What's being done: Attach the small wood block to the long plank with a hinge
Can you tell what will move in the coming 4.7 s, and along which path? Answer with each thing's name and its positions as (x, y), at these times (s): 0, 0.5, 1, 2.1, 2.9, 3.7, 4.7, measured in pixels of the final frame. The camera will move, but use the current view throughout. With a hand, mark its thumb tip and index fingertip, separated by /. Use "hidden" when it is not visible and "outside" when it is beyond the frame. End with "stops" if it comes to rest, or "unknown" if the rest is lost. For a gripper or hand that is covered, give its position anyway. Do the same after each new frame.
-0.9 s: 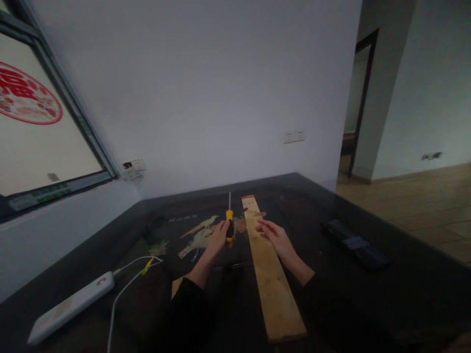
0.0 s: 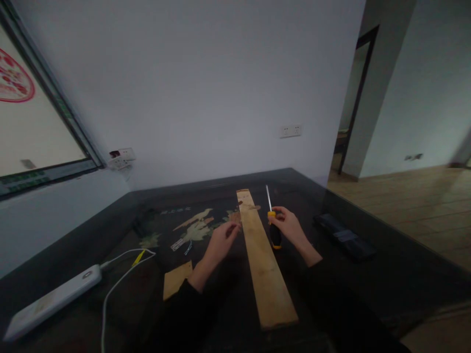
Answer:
yellow and black screwdriver: (273, 222) (282, 237) (282, 238) (279, 234) stops
small wood block: (177, 279) (177, 279) (182, 276) (236, 248) (228, 246) (232, 246) (232, 246)
left hand: (237, 228)/(241, 229) (198, 232)/(200, 228) (185, 286)/(187, 258) (239, 254)/(239, 236) (247, 246)/(249, 234) (193, 237)/(192, 233) (190, 248)/(192, 247)
right hand: (269, 217)/(269, 212) (278, 234)/(278, 230) (277, 234)/(278, 228) (251, 233)/(249, 225) (255, 235)/(252, 228) stops

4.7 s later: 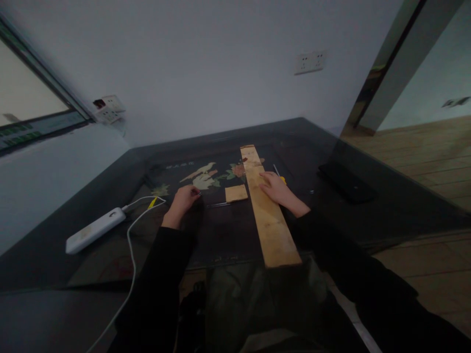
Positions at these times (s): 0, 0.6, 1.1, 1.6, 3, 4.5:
small metal hinge: (185, 192) (185, 192) (185, 192) (185, 192) (188, 192) (247, 178)
bunch of small screws: (198, 194) (220, 208) (244, 209) stops
left hand: (198, 196)/(199, 195) (218, 210)/(221, 211) (243, 210)/(245, 210) (243, 211)/(247, 206) (187, 195)/(184, 194) (252, 182)/(248, 172)
right hand: (261, 184)/(257, 175) (261, 185)/(256, 175) (261, 185)/(256, 175) (260, 185)/(257, 175) (260, 184)/(256, 175) (246, 174)/(251, 180)

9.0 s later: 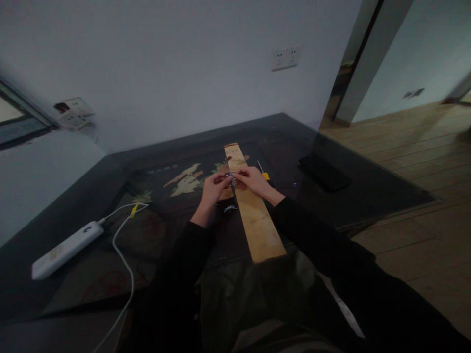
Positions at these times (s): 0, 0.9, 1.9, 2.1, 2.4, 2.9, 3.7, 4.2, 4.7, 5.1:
right hand: (232, 175)/(235, 180) (239, 182)/(236, 177) (236, 186)/(234, 184) (236, 186)/(235, 185) (236, 186)/(235, 185) (237, 186)/(234, 185) (236, 185)/(236, 184) (230, 208)/(233, 205) (232, 205)/(234, 205) (231, 206)/(230, 202)

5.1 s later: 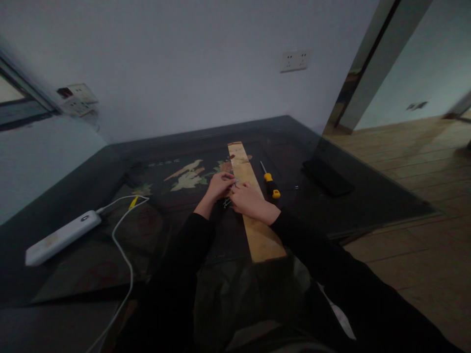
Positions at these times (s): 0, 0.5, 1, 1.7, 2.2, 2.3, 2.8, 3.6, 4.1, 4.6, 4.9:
yellow and black screwdriver: (269, 180) (269, 180) (269, 180) (269, 180) (269, 180) (269, 180) (269, 180) (269, 175) (270, 176) (261, 144) (269, 149)
single small screw: (232, 202) (235, 178) (238, 163) (235, 171) (235, 176) stops
right hand: (233, 205)/(232, 200) (234, 178)/(235, 179) (238, 165)/(240, 163) (239, 170)/(235, 170) (238, 173)/(233, 175) (238, 173)/(232, 175) (238, 174)/(232, 174) (260, 175)/(260, 168) (270, 180)/(268, 166) (265, 145)/(272, 142) (278, 140)/(282, 143)

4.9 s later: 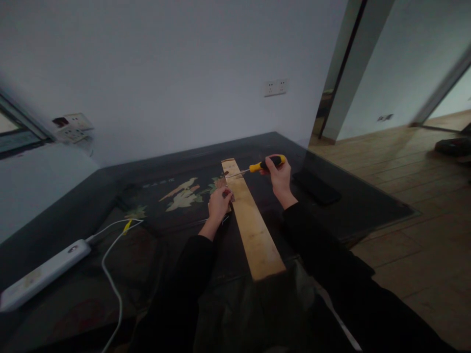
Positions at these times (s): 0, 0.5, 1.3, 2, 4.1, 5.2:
yellow and black screwdriver: (259, 166) (260, 172) (237, 164) (225, 165) stops
right hand: (266, 157)/(270, 159) (262, 161)/(268, 163) (232, 159)/(235, 153) (213, 157)/(213, 152) (210, 161)/(216, 151) (215, 155)/(216, 149)

